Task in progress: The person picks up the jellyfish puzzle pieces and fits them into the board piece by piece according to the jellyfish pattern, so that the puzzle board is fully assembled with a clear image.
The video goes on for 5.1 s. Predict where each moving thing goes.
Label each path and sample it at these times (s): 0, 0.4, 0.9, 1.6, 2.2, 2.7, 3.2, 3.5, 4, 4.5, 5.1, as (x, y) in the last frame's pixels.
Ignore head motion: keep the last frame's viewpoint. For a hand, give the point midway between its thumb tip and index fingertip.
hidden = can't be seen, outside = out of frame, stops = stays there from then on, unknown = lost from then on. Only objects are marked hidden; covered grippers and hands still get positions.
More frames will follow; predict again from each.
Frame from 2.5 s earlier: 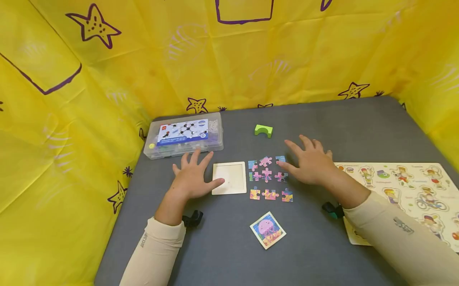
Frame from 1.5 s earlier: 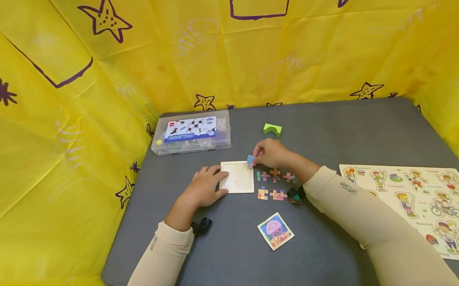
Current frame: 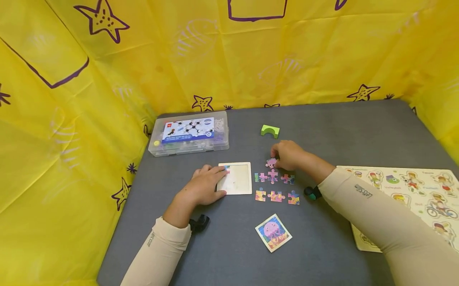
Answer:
pink jellyfish-head jigsaw piece: (271, 163) (247, 163) (233, 169) stops
blue and pink corner jigsaw piece: (287, 162) (287, 162) (287, 162) (287, 162) (287, 162) (284, 162) (276, 160) (248, 166) (243, 168) stops
green and pink edge jigsaw piece: (260, 177) (260, 177) (260, 177) (260, 177) (260, 177) (260, 177) (260, 177) (260, 177) (260, 177) (259, 177) (239, 176)
left hand: (225, 182) (225, 181) (228, 178) (228, 177) (228, 177) (230, 179) (232, 181) (232, 180) (235, 180) (235, 180) (222, 178)
right hand: (273, 163) (250, 162) (234, 168) (234, 165) (235, 163) (277, 158) (276, 160) (248, 165) (243, 166) (259, 176) (241, 176)

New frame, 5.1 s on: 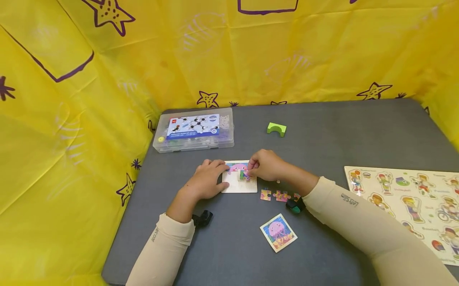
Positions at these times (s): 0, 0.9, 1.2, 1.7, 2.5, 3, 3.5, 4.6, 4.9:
green and pink edge jigsaw piece: (245, 175) (230, 176) stops
pink cross-shaped jigsaw piece: (279, 176) (279, 176) (279, 176) (279, 176) (278, 174) (249, 172) (239, 174) stops
left hand: (227, 176) (225, 171) (225, 171) (226, 171) (235, 173) (234, 173) (233, 171) (235, 173) (240, 173)
right hand: (247, 175) (232, 173) (234, 171) (257, 164) (277, 175) (249, 171) (238, 169) (240, 167) (254, 162)

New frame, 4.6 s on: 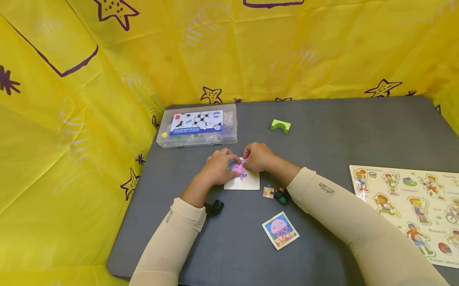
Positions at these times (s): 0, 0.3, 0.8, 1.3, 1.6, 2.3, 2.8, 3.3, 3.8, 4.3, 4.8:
pink and blue edge jigsaw piece: (296, 178) (296, 178) (298, 176) (272, 170) (252, 170) stops
yellow-orange corner jigsaw piece: (268, 192) (268, 192) (268, 192) (268, 192) (268, 192) (268, 192) (269, 192) (255, 187) (232, 181) stops
left hand: (237, 170) (242, 170) (245, 172) (243, 172) (243, 171) (244, 170) (242, 169) (228, 183) (228, 181) (227, 180) (234, 180)
right hand: (242, 164) (257, 160) (299, 179) (273, 171) (252, 172) (255, 168) (269, 193) (253, 185) (232, 179) (232, 175) (258, 182)

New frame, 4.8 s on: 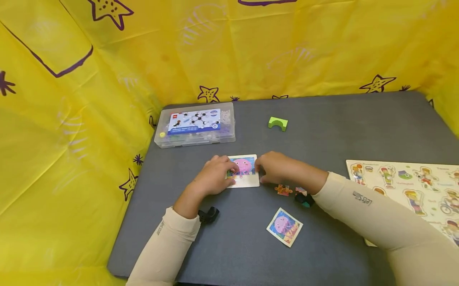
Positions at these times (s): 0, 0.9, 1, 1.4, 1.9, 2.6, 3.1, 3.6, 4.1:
orange and pink edge jigsaw piece: (283, 190) (259, 181) (251, 179) (240, 178) (241, 179) (243, 179) (243, 179) hidden hidden
blue and orange corner jigsaw piece: (301, 191) (301, 191) (301, 191) hidden hidden (300, 192) (287, 187) (252, 177) (253, 178)
left hand: (233, 178) (234, 180) (234, 180) (233, 179) (234, 178) (246, 179) stops
right hand: (257, 179) (259, 180) (252, 179) (240, 179) (244, 175) (293, 190) (285, 187) (250, 175) (251, 173)

